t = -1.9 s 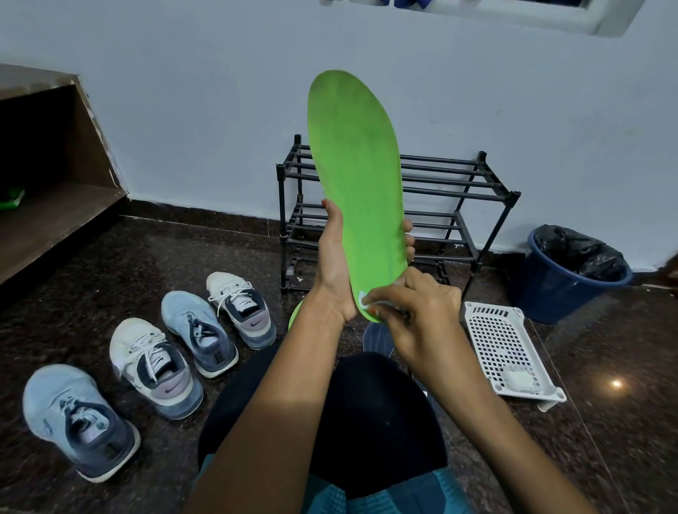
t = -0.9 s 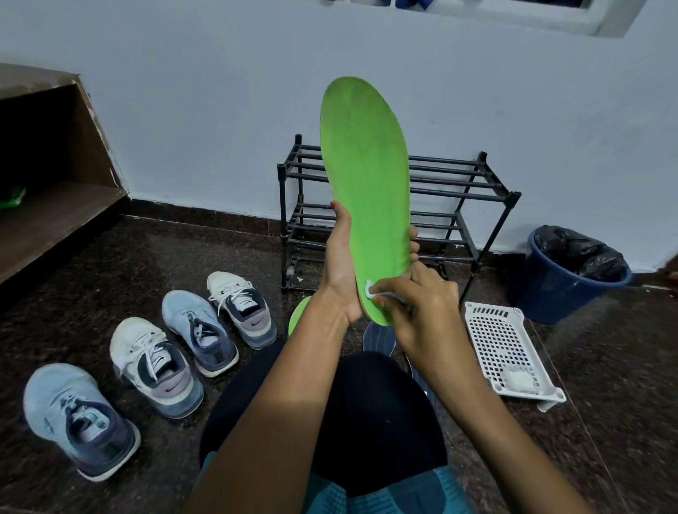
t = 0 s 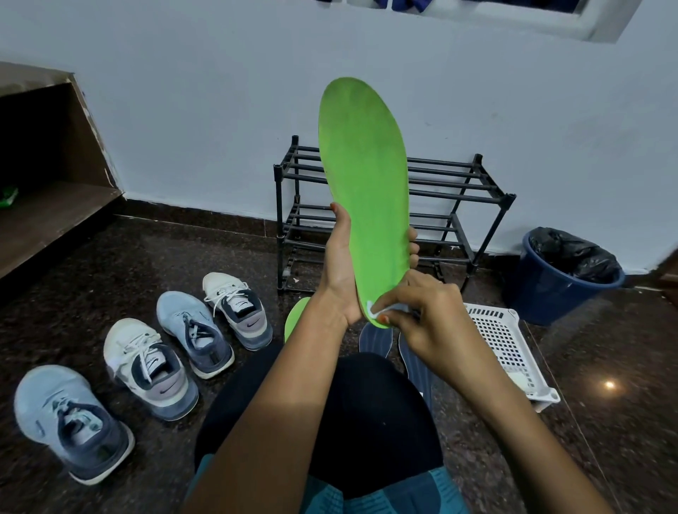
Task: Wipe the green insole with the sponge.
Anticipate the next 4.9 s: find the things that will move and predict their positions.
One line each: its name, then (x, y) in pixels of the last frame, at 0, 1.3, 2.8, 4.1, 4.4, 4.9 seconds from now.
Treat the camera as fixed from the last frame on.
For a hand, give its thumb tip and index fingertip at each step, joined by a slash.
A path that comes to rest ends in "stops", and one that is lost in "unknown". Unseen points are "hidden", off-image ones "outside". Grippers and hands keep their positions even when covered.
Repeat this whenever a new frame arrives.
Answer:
green insole: (370, 197) (356, 191) (361, 189) (370, 187) (369, 190) (372, 192)
small white wipe: (371, 309) (375, 276) (378, 268) (390, 251) (389, 260) (384, 271)
right hand: (377, 314)/(366, 310) (378, 283)/(371, 270) (378, 282)/(379, 264) (392, 260)/(392, 252) (391, 268)/(390, 257) (385, 280)/(385, 271)

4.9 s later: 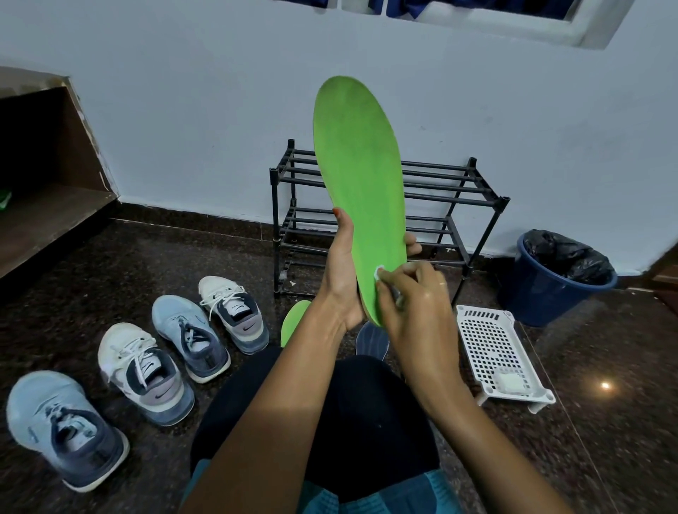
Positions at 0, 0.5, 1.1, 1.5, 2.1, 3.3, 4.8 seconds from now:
green insole: (367, 196) (355, 193) (356, 194) (358, 197) (353, 197) (355, 180) (378, 182)
small white wipe: (379, 273) (377, 283) (383, 280) (375, 280) (372, 278) (376, 282) (380, 298)
left hand: (339, 207)/(413, 234) (331, 206)/(404, 226) (332, 205)/(405, 227) (333, 207)/(404, 227) (331, 205)/(402, 226) (332, 207)/(398, 220) (347, 207)/(416, 227)
right hand: (380, 282)/(381, 273) (379, 291)/(377, 277) (387, 286)/(383, 276) (381, 288)/(375, 281) (377, 284)/(370, 274) (392, 290)/(378, 278) (406, 321)/(389, 296)

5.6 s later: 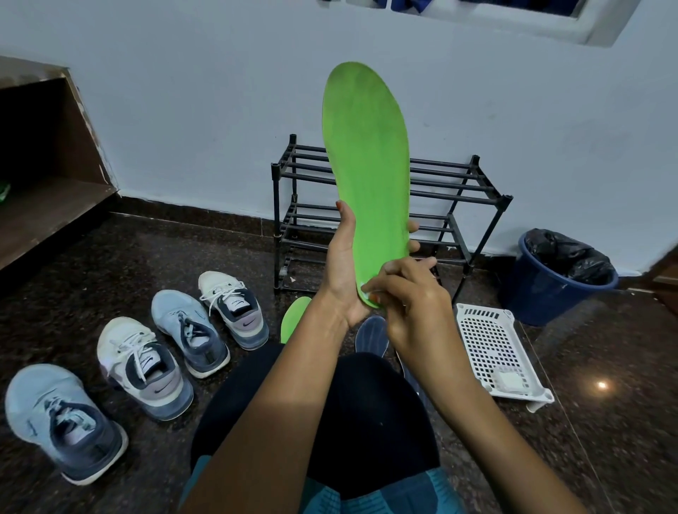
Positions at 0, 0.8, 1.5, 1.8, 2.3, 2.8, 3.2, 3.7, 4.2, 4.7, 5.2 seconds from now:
small white wipe: (364, 294) (379, 298) (363, 290) (372, 294) (388, 257) (382, 265) (379, 253) (400, 232) (398, 237) (383, 249) (399, 240)
left hand: (346, 201)/(422, 224) (344, 201)/(420, 227) (342, 199)/(410, 221) (338, 200)/(414, 218) (349, 202)/(422, 231) (342, 203)/(412, 227) (346, 208)/(416, 228) (366, 217)/(414, 227) (382, 230)/(405, 228) (377, 227)/(399, 228) (383, 229)/(406, 229)
right hand: (386, 296)/(364, 288) (403, 305)/(378, 297) (383, 291)/(361, 285) (400, 302)/(377, 291) (402, 271)/(394, 256) (392, 273)/(384, 261) (387, 260)/(383, 249) (407, 236)/(406, 223) (405, 242)/(403, 229) (390, 254)/(384, 241) (403, 244)/(402, 232)

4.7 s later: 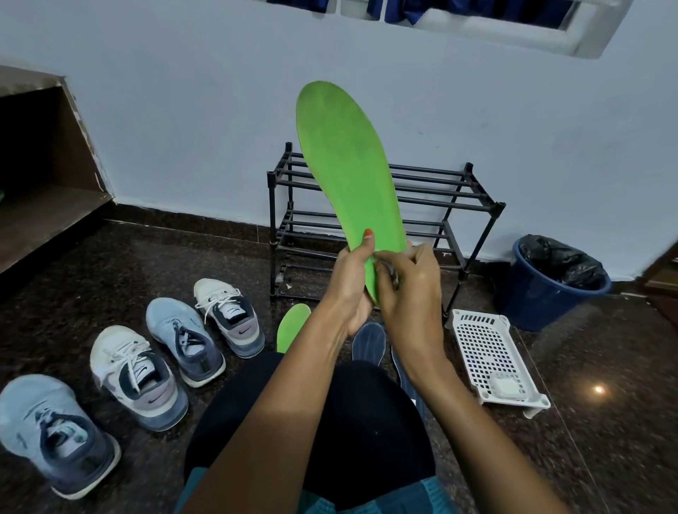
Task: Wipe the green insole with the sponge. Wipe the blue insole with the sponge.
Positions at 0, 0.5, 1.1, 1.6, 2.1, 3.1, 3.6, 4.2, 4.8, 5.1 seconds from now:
green insole: (357, 191) (365, 196) (367, 201) (374, 212) (371, 266) (331, 362) (356, 351) stops
small white wipe: (377, 258) (393, 248) (395, 245) (413, 254) (390, 306) (336, 390) (364, 351) (477, 295) (561, 277) (583, 253)
left hand: (371, 235)/(393, 236) (377, 238)/(400, 237) (380, 239)/(402, 239) (396, 241)/(404, 233) (355, 276)/(352, 261) (318, 363)/(315, 360) (329, 335)/(328, 333) (432, 274)/(433, 272) (537, 248)/(543, 244) (548, 240)/(553, 236)
right hand: (384, 262)/(379, 249) (397, 252)/(396, 240) (400, 245)/(401, 235) (409, 252)/(406, 244) (383, 300)/(383, 301) (334, 384)/(334, 388) (364, 345)/(361, 347) (478, 289)/(476, 288) (562, 276)/(561, 274) (582, 251)/(583, 250)

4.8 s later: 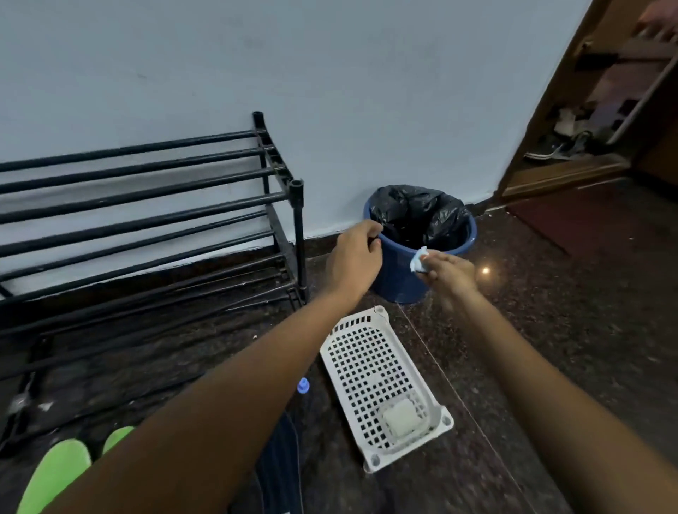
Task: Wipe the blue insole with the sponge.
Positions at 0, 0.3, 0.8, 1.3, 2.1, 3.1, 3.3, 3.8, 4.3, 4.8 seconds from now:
small white wipe: (418, 261) (437, 208) hidden hidden hidden hidden hidden hidden hidden hidden
white wipe: hidden hidden hidden (403, 420) (392, 414) (400, 418) (403, 417) (411, 409) (394, 389) (250, 406)
left hand: (373, 239)/(380, 225) (389, 210)/(395, 200) (383, 249)/(387, 239) (387, 344)/(391, 331) (380, 408)/(380, 399) (378, 409)/(385, 411) (379, 409)/(385, 412) (379, 409)/(386, 411) (360, 396)/(368, 393) (219, 390)/(241, 422)
right hand: (420, 260)/(418, 256) (436, 206)/(437, 205) (436, 238)/(438, 237) (413, 365)/(409, 361) (404, 415)/(404, 414) (415, 406)/(415, 408) (420, 402)/(421, 405) (431, 394)/(430, 398) (410, 376)/(409, 380) (285, 373)/(278, 388)

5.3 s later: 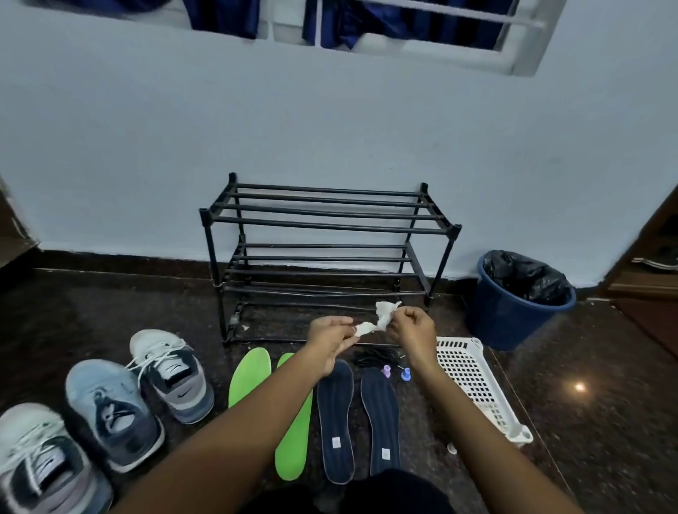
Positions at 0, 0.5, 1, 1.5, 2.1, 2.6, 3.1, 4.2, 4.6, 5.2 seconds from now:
white wipe: (379, 317) (336, 344) (344, 376) (343, 408) (361, 367) (389, 307) (393, 369) (355, 287) (352, 290) (368, 271)
dark blue insole: (335, 420) (335, 420) (335, 420) (337, 422) (354, 378) (378, 330) (381, 409) (384, 405) stops
left hand: (354, 337)/(356, 326) (330, 344)/(332, 337) (327, 373)/(331, 373) (327, 407)/(327, 403) (337, 357)/(340, 359) (355, 275)/(362, 285) (323, 262)/(388, 284) (343, 269)/(397, 282) (345, 272)/(399, 285) (356, 274)/(397, 281)
right hand: (392, 316)/(390, 317) (335, 348)/(336, 343) (351, 377)/(347, 371) (346, 408)/(346, 407) (366, 369)/(363, 365) (391, 304)/(389, 303) (395, 360)/(397, 363) (357, 295)/(353, 283) (363, 290)/(356, 283) (380, 270)/(368, 269)

